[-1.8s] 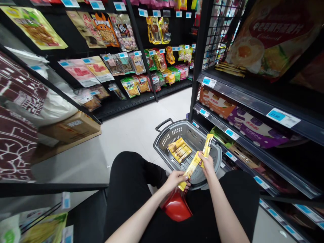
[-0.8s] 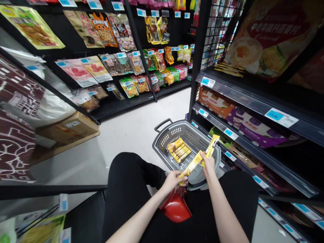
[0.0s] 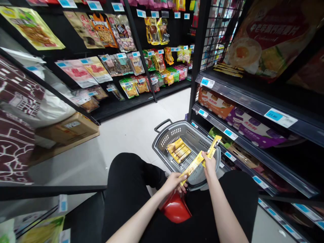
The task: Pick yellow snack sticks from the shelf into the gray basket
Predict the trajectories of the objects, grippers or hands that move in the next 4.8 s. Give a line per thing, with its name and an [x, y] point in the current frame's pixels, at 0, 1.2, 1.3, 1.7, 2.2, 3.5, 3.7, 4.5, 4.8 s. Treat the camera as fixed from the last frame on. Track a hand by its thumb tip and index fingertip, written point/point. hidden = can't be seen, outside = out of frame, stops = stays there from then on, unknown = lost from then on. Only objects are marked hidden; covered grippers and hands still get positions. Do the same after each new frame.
yellow snack stick: [192, 167] [194, 166] [194, 166] [185, 164] [176, 162] [182, 168] [186, 173] [182, 167] [182, 166]
yellow snack stick: [212, 150] [212, 150] [212, 150] [200, 152] [185, 163] [196, 166] stops
left hand: [188, 174]/[187, 181] [185, 173]/[185, 167] [186, 175]/[185, 168] [184, 176]/[185, 173] [183, 169]/[182, 165] [183, 171]/[186, 173] [186, 180]/[189, 179] [190, 182]/[187, 176] [187, 177]/[188, 172]
right hand: [202, 152]/[204, 153] [206, 152]/[206, 150] [206, 152]/[205, 150] [203, 151]/[195, 152] [182, 163]/[182, 163] [205, 153]/[205, 152] [205, 152]/[204, 152] [204, 151]/[201, 151] [207, 151]/[201, 151]

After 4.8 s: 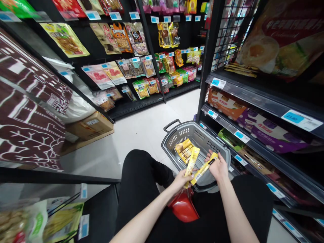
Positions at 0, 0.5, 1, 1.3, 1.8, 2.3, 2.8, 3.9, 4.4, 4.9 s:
yellow snack stick: [204, 168] [201, 165] [201, 165] [203, 164] [203, 167] [203, 165] [201, 169] [200, 163] [198, 163] [196, 162]
left hand: [196, 176]/[196, 171] [195, 174]/[197, 173] [194, 172]/[195, 169] [191, 168]/[194, 167] [193, 174]/[193, 171] [192, 171]/[196, 172] [195, 175]/[195, 174] [190, 166]/[190, 161] [191, 167]/[193, 166] [193, 170]/[192, 168]
right hand: [216, 152]/[210, 151] [207, 157]/[208, 151] [208, 156]/[208, 152] [212, 160]/[209, 155] [209, 154]/[212, 157] [209, 154]/[211, 158] [206, 156]/[204, 152] [204, 157]/[203, 157] [200, 158]/[201, 161] unknown

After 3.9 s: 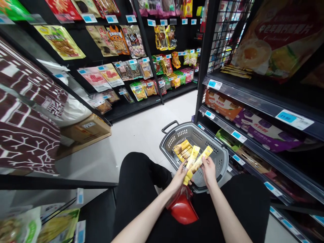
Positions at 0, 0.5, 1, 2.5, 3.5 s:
yellow snack stick: [198, 164] [197, 164] [194, 163] [191, 167] [208, 166]
left hand: [188, 167]/[189, 162] [189, 168]/[191, 167] [191, 171]/[191, 169] [190, 170]/[188, 169] [189, 169]/[188, 165]

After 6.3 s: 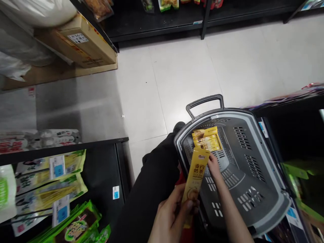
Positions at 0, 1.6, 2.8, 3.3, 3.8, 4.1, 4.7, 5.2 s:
left hand: [194, 198]/[195, 188] [200, 228]/[205, 202] unknown

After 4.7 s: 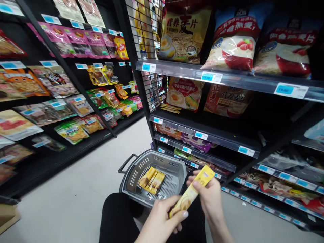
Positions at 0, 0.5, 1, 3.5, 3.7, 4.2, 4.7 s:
yellow snack stick: [191, 193] [191, 195] [188, 188] [119, 174] [134, 174] [145, 184] [155, 194]
yellow snack stick: hidden hidden hidden [159, 139] [153, 166] [163, 182] [156, 197]
left hand: [189, 211]/[187, 213] [184, 204]/[191, 211] [183, 211]/[181, 200] [134, 186]/[139, 180] [146, 187]/[147, 177] [146, 197]/[151, 204] [142, 206]/[156, 214]
right hand: [192, 182]/[194, 174] [199, 171]/[190, 174] [187, 207]/[181, 173] [152, 151]/[154, 149] [138, 183]/[142, 179] [167, 167]/[169, 167] [175, 168]/[173, 169]

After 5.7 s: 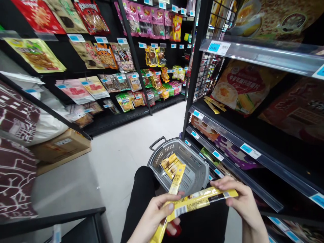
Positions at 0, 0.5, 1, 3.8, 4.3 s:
yellow snack stick: [172, 194] [176, 195] [169, 197] hidden [164, 182]
yellow snack stick: [201, 200] [201, 199] [205, 196] hidden [170, 182]
yellow snack stick: hidden hidden hidden [195, 202] [192, 188]
left hand: [176, 202]/[181, 197] [185, 213]/[189, 208] [172, 191]/[175, 187] unknown
right hand: [228, 206]/[220, 190] [218, 183]/[214, 177] [212, 179]/[209, 177] [220, 180]/[214, 173] [203, 178]/[202, 174]

